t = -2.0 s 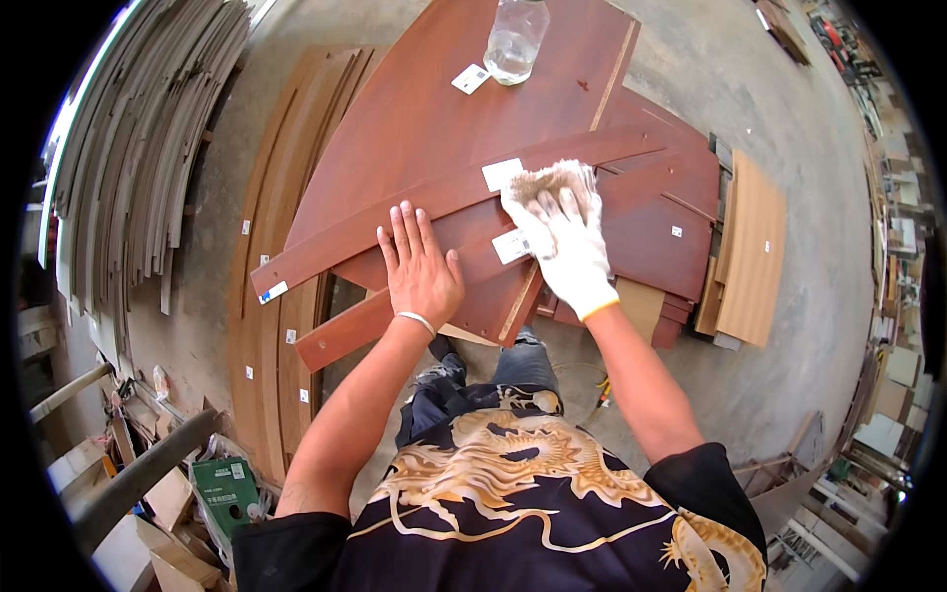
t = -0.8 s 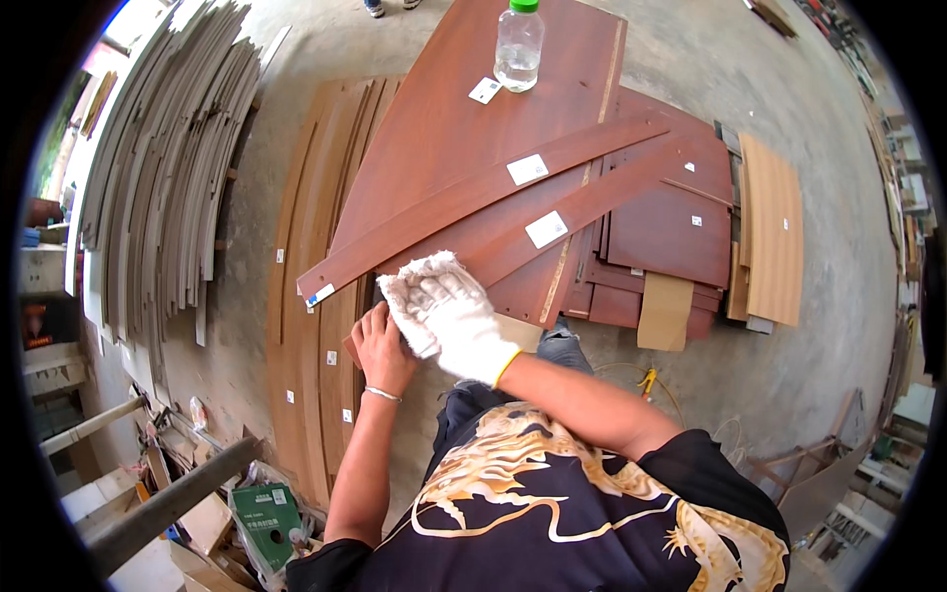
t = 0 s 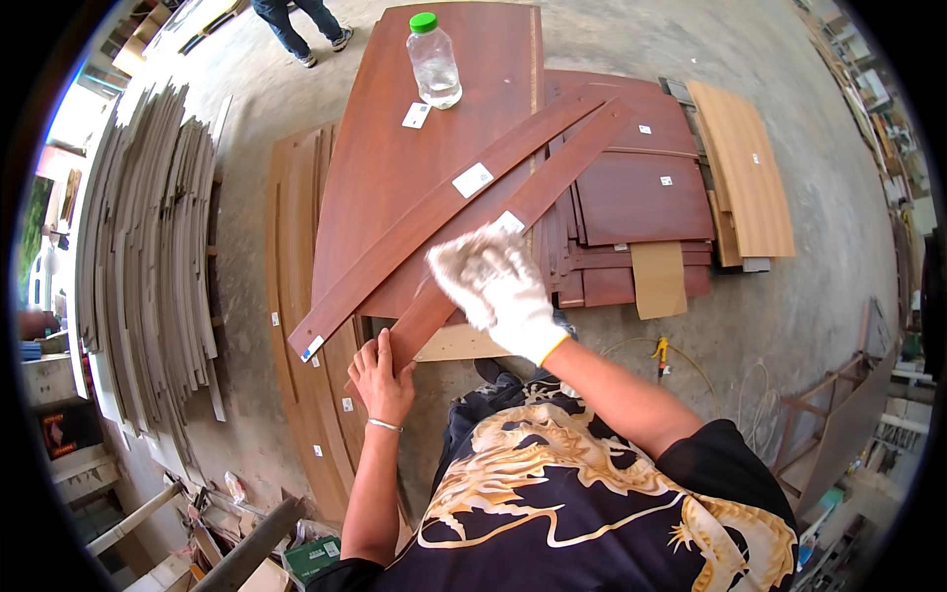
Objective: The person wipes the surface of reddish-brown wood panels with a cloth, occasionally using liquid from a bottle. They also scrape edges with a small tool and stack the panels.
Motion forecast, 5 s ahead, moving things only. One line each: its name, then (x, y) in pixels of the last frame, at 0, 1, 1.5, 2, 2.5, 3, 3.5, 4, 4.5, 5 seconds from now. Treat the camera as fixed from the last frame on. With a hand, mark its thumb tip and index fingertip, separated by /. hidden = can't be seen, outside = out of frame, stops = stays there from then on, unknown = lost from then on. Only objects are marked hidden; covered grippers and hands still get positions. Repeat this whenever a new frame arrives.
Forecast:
stained white cloth: (473, 266) (426, 281) (529, 160) (546, 159) (643, 109) (590, 97) (567, 96) (508, 145) (370, 275) (374, 250)
reddish-brown wood strip with blue sticker: (447, 203) (447, 203) (447, 203) (447, 203) (456, 216) (471, 214) (451, 249) (462, 225) stops
reddish-brown wood strip with white label: (493, 240) (493, 240) (493, 240) (493, 240) (497, 247) (508, 236) (472, 275) (468, 263) stops
left hand: (408, 366)/(383, 328) (398, 380)/(375, 344) (469, 217)/(444, 185) (474, 209)/(448, 183) (477, 207)/(455, 181) (487, 205)/(469, 180) (441, 263)/(407, 250) (502, 238)/(460, 216) (528, 225)/(499, 217) (524, 203)/(494, 180)
right hand: (458, 298)/(436, 275) (428, 319)/(397, 299) (543, 201)/(529, 165) (560, 167)/(547, 144) (633, 140)/(633, 119) (587, 127)/(583, 101) (560, 126)/(536, 101) (524, 164)/(490, 158) (398, 295)/(374, 297) (391, 269)/(358, 279)

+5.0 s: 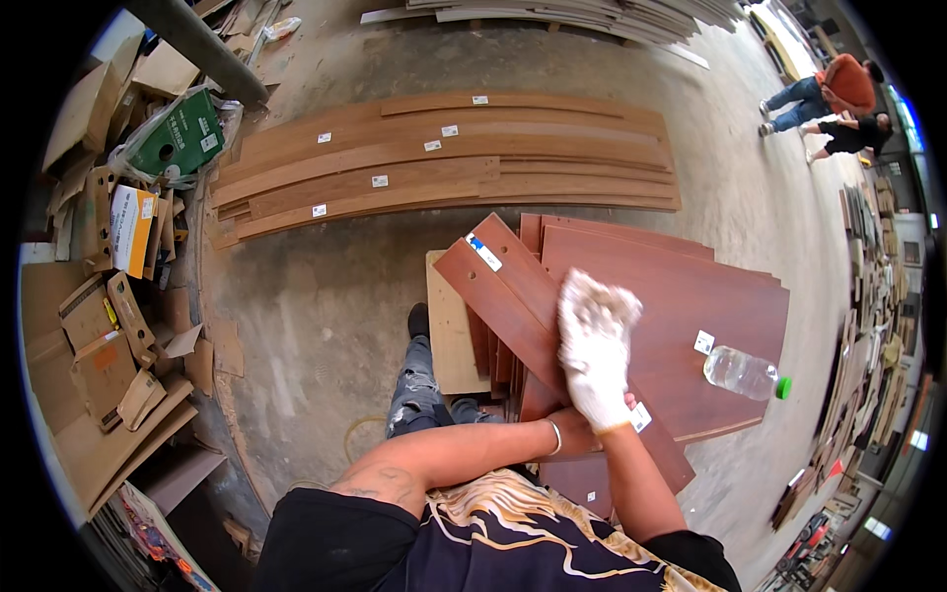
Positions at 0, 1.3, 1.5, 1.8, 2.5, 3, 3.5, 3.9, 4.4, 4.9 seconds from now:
stained white cloth: (598, 308) (697, 396) (639, 386) (618, 356) (684, 447) (524, 203) (528, 211) (583, 256) (584, 229) (605, 294)
left hand: (610, 432)/(634, 408) (587, 439)/(614, 403) (558, 408)/(582, 375) (554, 402)/(575, 371) (562, 406)/(585, 373) (581, 401)/(602, 377) (596, 413)/(628, 372) (582, 421)/(621, 372) (581, 401)/(613, 373) (597, 352)/(607, 338)
right hand: (574, 322)/(568, 282) (684, 421)/(697, 397) (611, 401)/(627, 366) (603, 377)/(609, 349) (662, 433)/(672, 410) (504, 230)/(502, 197) (509, 234)/(501, 205) (584, 299)/(570, 268) (616, 241)/(594, 216) (622, 327)/(608, 302)

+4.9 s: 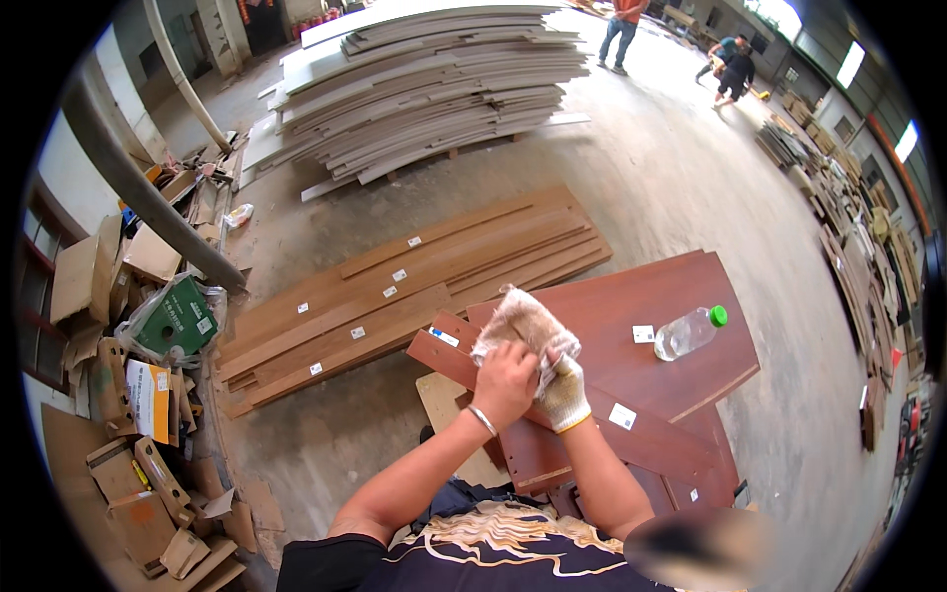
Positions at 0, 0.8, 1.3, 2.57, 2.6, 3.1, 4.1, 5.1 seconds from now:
stained white cloth: (524, 332) (487, 340) (450, 308) (468, 356) (476, 364) (469, 357) (458, 391) (454, 314)
reddish-brown wood strip with blue sticker: (592, 397) (592, 397) (592, 397) (592, 397) (592, 397) (592, 397) (592, 397) (572, 389)
reddish-brown wood strip with white label: (543, 417) (543, 417) (543, 417) (543, 417) (543, 417) (543, 417) (543, 417) (523, 416)
left hand: (537, 374)/(538, 360) (590, 421)/(599, 390) (597, 424)/(606, 394) (598, 435)/(613, 404) (593, 430)/(609, 401) (598, 437)/(611, 406) stops
right hand: (551, 349)/(534, 338) (478, 367)/(476, 345) (445, 326)/(438, 313) (471, 381)/(463, 360) (480, 391)/(473, 370) (459, 381)/(453, 360) (457, 413)/(438, 402) (455, 341)/(455, 323)

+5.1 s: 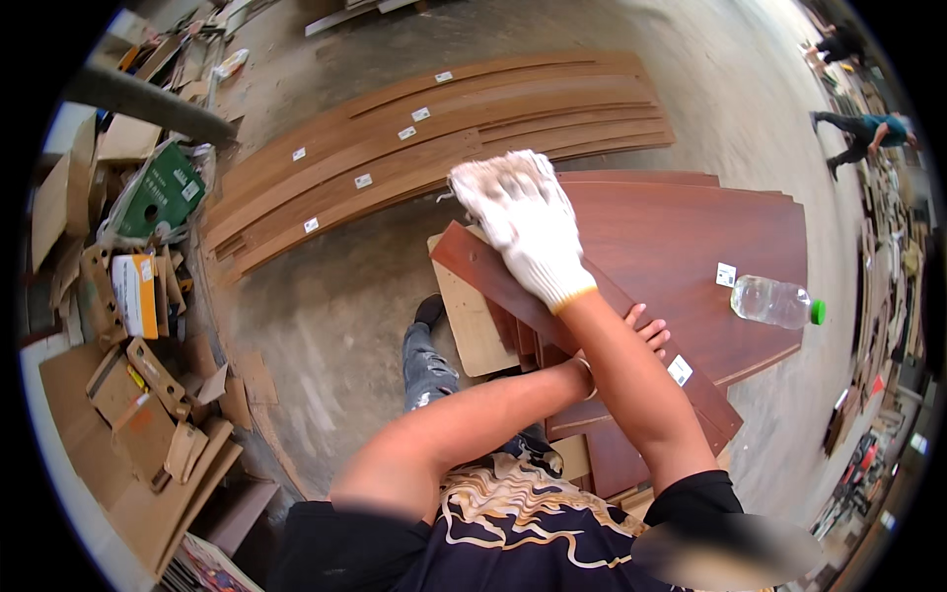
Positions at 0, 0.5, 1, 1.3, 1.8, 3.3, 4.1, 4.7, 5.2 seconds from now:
stained white cloth: (500, 186) (539, 237) (498, 207) (489, 224) (491, 214) (615, 334) (611, 315) (610, 314) (513, 299)
reddish-brown wood strip with blue sticker: (627, 311) (630, 328) (641, 333) stops
reddish-brown wood strip with white label: (565, 333) (590, 356) (606, 352) stops
left hand: (636, 377)/(660, 347) (642, 387)/(669, 357) (641, 394)/(666, 358) (636, 386)/(662, 354) (625, 398)/(657, 357) (502, 217)/(508, 213) (498, 216)/(496, 214) (494, 206)/(486, 202) (492, 199)/(487, 196)
right hand: (497, 227)/(499, 198) (513, 264)/(525, 235) (476, 244)/(488, 212) (453, 261)/(465, 228) (457, 259)/(465, 216) (591, 371)/(611, 361) (583, 328)/(603, 311) (584, 322)/(602, 306) (492, 317)/(509, 289)

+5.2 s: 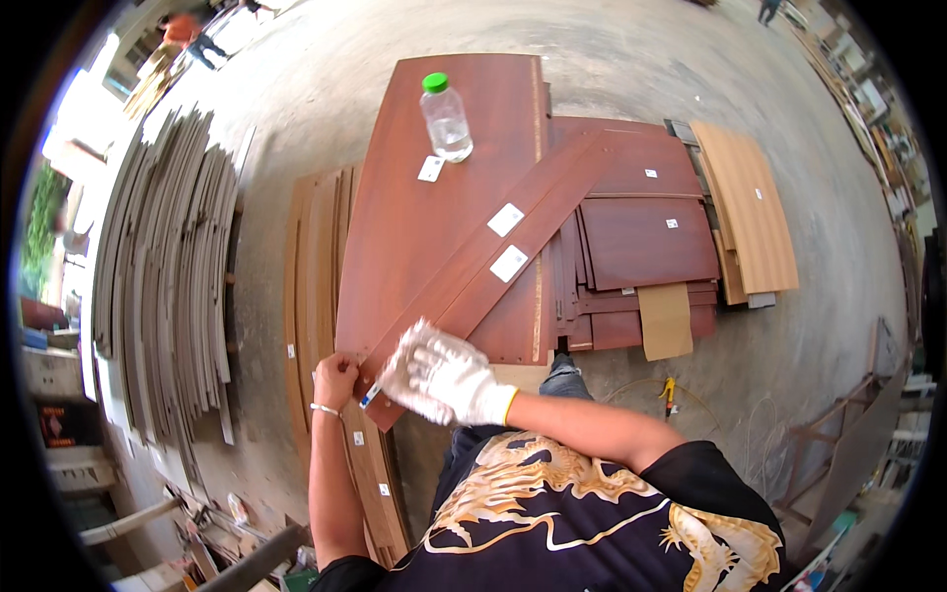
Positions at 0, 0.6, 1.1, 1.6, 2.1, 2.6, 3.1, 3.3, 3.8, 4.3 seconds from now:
stained white cloth: (425, 367) (515, 284) (631, 136) (678, 180) (551, 153) (450, 231) stops
left hand: (353, 364)/(352, 365) (443, 311)/(424, 282) (440, 314)/(417, 288) (400, 320)/(387, 299) (432, 391)/(406, 362) (445, 385)/(417, 354) (456, 353)/(428, 317) (466, 333)/(433, 298) (457, 340)/(428, 305) (452, 345)/(421, 311)
right hand: (434, 387)/(418, 368) (523, 314)/(507, 292) (624, 131)/(620, 149) (701, 172)/(688, 161) (567, 169)/(569, 146) (502, 251)/(493, 216) (588, 306)/(585, 295) (565, 310)/(559, 304) (551, 324)/(546, 303) (551, 322)/(553, 314)

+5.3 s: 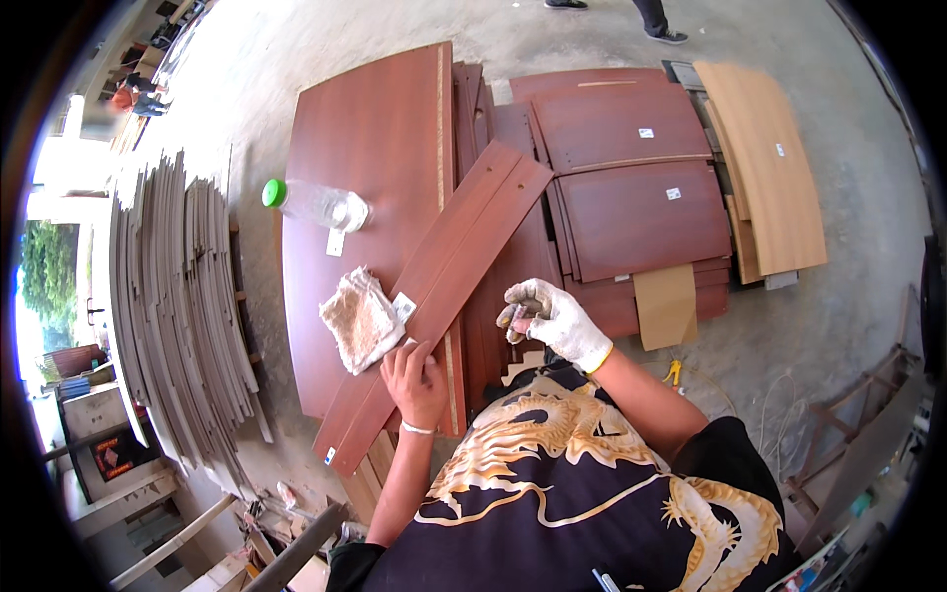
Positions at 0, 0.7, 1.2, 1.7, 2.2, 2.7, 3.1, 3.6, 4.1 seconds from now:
small metal scraper blade: (521, 315) (596, 208) (585, 189) (581, 197) (593, 215) (587, 189) (587, 182) (587, 197) (578, 196)
left hand: (428, 357)/(427, 341) (553, 211)/(552, 170) (552, 210)/(551, 173) (551, 210)/(553, 172) (554, 211)/(552, 173) (555, 208)/(553, 172) (553, 190)/(554, 175) (555, 210)/(553, 172) (548, 210)/(548, 171)
right hand: (516, 324)/(512, 302) (590, 210)/(591, 195) (580, 193)/(581, 179) (589, 204)/(574, 180) (589, 200)/(585, 195) (578, 190)/(582, 194) (584, 188)/(582, 188) (580, 187)/(579, 191) (575, 185)/(573, 192)

